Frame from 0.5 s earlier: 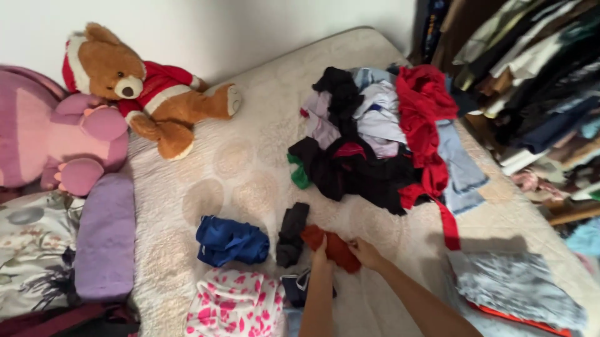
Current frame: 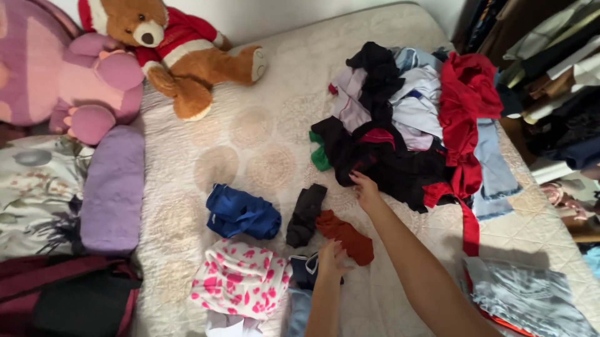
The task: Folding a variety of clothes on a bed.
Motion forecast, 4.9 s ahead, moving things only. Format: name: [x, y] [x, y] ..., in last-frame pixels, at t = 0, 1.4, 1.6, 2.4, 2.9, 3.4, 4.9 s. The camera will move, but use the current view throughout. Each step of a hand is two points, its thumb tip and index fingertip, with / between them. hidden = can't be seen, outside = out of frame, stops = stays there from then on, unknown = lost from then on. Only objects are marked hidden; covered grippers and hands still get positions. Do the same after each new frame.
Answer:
black shorts with pink-lettered waistband: [396, 175] [443, 229] [463, 223] [473, 248] [535, 219] [460, 304] outside
left hand: [336, 242]/[337, 242] [490, 307]/[525, 273] outside outside unknown
right hand: [352, 178]/[352, 171] [411, 242]/[411, 222] [461, 190]/[451, 201] [497, 201]/[497, 183] [513, 189]/[505, 168] [483, 289]/[460, 268] outside/[580, 330]

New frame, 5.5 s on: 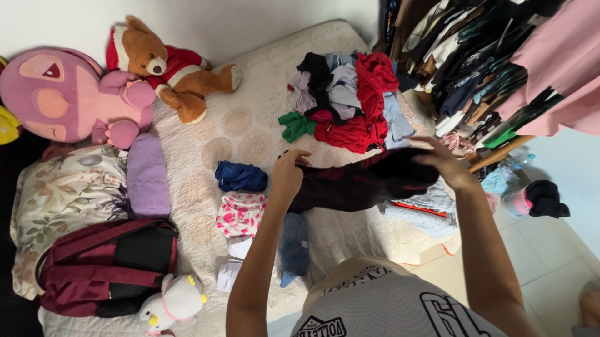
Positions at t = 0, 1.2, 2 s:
black shorts with pink-lettered waistband: [358, 183] [342, 176] [345, 174]
left hand: [296, 169]/[310, 154] [284, 168]/[288, 149] [272, 155]/[271, 137]
right hand: [419, 156]/[412, 138] [398, 157]/[398, 150] [408, 162]/[409, 145]

